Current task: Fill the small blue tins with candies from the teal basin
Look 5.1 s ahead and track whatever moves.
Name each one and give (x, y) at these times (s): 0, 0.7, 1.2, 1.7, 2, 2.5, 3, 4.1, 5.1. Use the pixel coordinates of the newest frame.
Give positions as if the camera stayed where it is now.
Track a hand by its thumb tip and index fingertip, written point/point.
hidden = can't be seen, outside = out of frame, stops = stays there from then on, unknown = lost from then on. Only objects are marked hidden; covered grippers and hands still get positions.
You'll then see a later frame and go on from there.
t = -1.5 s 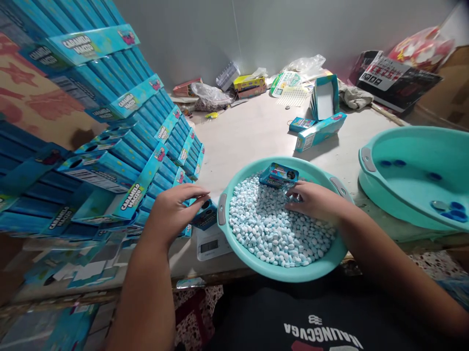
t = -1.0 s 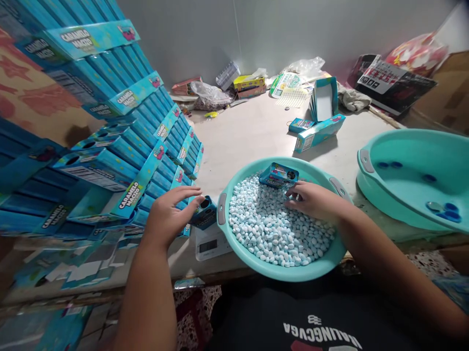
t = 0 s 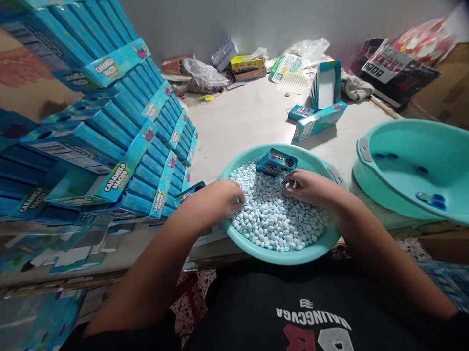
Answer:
small blue candy tin: (191, 194) (191, 194) (191, 194) (191, 194) (194, 198) (254, 180) (264, 186) (264, 181) (261, 183)
handful of blue and white candies: hidden hidden hidden hidden hidden (303, 176) hidden (304, 179) (288, 155)
left hand: (240, 205)/(244, 209) (238, 205)/(244, 204) (238, 202)/(244, 206) (208, 191)/(202, 168) (201, 203)/(185, 181) (252, 193)/(242, 168) (270, 199)/(263, 178) (266, 193)/(260, 176) (267, 195)/(264, 176)
right hand: (281, 191)/(282, 189) (281, 191)/(282, 188) (282, 192)/(282, 189) (279, 192)/(280, 189) (264, 229)/(255, 206) (293, 182)/(292, 183) (290, 181)/(282, 172) (292, 190)/(294, 190) (285, 137)/(286, 146)

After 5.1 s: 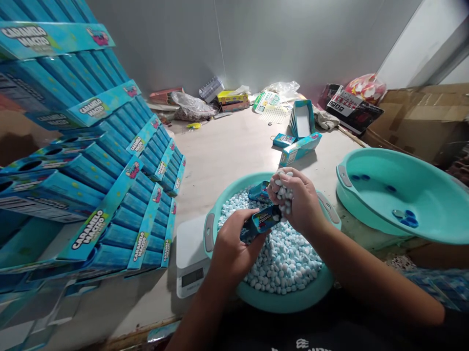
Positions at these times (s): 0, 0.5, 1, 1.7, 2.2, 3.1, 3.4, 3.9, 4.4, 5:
small blue candy tin: (260, 223) (259, 223) (262, 221) (257, 219) (257, 223) (256, 221) (258, 218) (184, 214) (181, 238) (185, 237)
left hand: (265, 231)/(260, 211) (265, 230)/(259, 211) (265, 229)/(257, 210) (262, 227)/(255, 209) (265, 228)/(257, 211) (262, 229)/(254, 211) (262, 229)/(251, 210) (193, 224)/(165, 202) (192, 242)/(160, 226) (148, 304)/(146, 321)
right hand: (279, 176)/(279, 182) (283, 178)/(281, 186) (288, 181)/(277, 199) (275, 207)/(270, 206) (273, 215)/(269, 213) (276, 218)/(264, 216) (286, 212)/(273, 200) (283, 210)/(271, 202) (280, 205)/(285, 178) (235, 223)/(227, 220)

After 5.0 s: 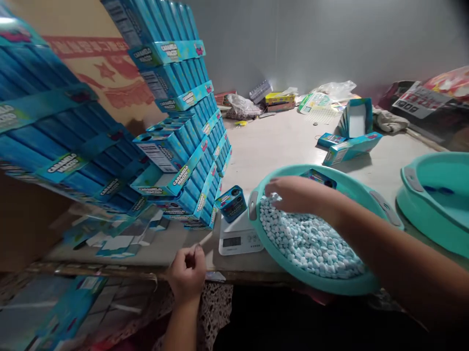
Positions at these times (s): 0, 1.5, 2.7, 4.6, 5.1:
small blue candy tin: (232, 204) (232, 204) (232, 204) (237, 222) (227, 225)
left hand: (200, 247)/(196, 259) (192, 245)/(192, 260) (188, 249)/(189, 264) (250, 230)/(242, 206) (224, 235)/(213, 207)
right hand: (277, 200)/(269, 197) (279, 195)/(275, 196) (274, 190)/(268, 195) (227, 225)/(222, 223) (269, 205)/(260, 210)

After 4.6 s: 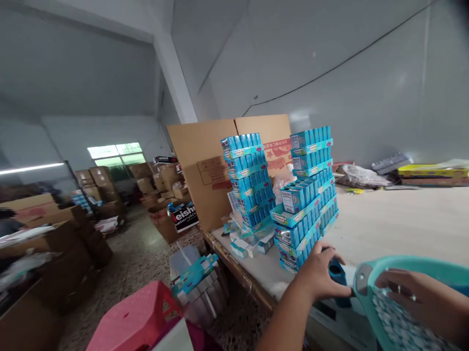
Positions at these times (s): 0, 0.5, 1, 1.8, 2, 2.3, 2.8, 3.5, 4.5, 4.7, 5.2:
small blue candy tin: (338, 280) (325, 278) (288, 213) (291, 197) (290, 194) (287, 196) (286, 196) (287, 200) stops
left hand: (355, 299)/(348, 266) (321, 284)/(314, 252) (278, 214)/(282, 198) (297, 189)/(298, 186) (304, 200)/(287, 181) (302, 196)/(279, 180) (299, 192)/(281, 181) (309, 192)/(292, 175) (385, 227)/(365, 206) (400, 248)/(389, 231) outside
right hand: (324, 281)/(320, 272) (390, 286)/(374, 287) (392, 288)/(374, 285) (396, 291)/(371, 283) (397, 292)/(373, 284) (395, 290)/(372, 283) (394, 290)/(372, 283) (396, 293)/(376, 287) (395, 315)/(385, 294) (413, 347)/(390, 300) (416, 349)/(386, 300)

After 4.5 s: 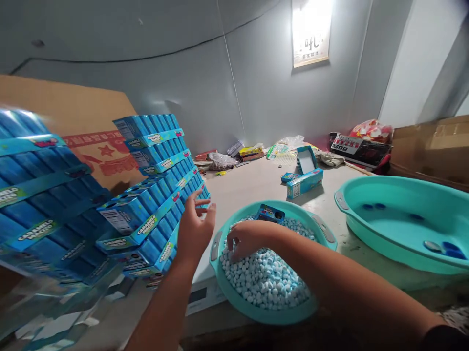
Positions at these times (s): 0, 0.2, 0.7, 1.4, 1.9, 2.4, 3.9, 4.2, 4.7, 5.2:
small blue candy tin: (270, 214) (270, 214) (270, 214) (283, 227) (277, 211) (199, 225) (196, 244) (210, 209) (252, 219) (252, 223)
left hand: (216, 203)/(204, 191) (231, 212)/(228, 201) (257, 213)/(263, 200) (275, 244)/(292, 232) (274, 213)/(288, 204) (190, 223)/(195, 213) (202, 245)/(191, 237) (218, 210)/(209, 205) (254, 223)/(251, 213) (256, 228)/(254, 214)
right hand: (232, 263)/(230, 250) (239, 279)/(232, 253) (241, 277)/(231, 255) (238, 262)/(228, 246) (231, 240)/(223, 230) (237, 265)/(228, 249) (250, 249)/(249, 246) (247, 259)/(247, 231) (272, 271)/(259, 246) (260, 234)/(261, 231)

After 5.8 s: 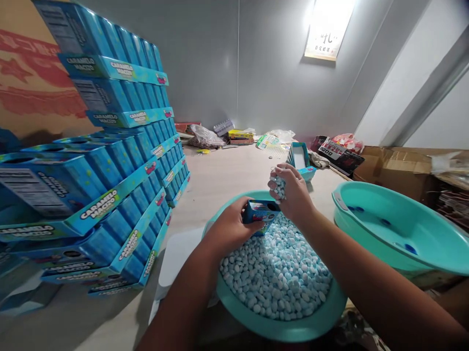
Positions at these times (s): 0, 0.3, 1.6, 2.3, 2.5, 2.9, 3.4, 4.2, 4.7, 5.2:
left hand: (265, 223)/(261, 205) (266, 223)/(262, 207) (266, 225)/(264, 207) (265, 225)/(265, 207) (265, 225)/(265, 206) (266, 225)/(264, 207) (263, 223)/(263, 198) (262, 221)/(267, 211) (262, 221)/(269, 211) (262, 223)/(262, 207)
right hand: (275, 170)/(279, 168) (276, 170)/(280, 169) (277, 174)/(277, 178) (278, 171)/(280, 183) (277, 171)/(279, 182) (279, 171)/(282, 185) (280, 172)/(282, 180) (275, 172)/(271, 188) (266, 177)/(265, 193) (277, 170)/(266, 186)

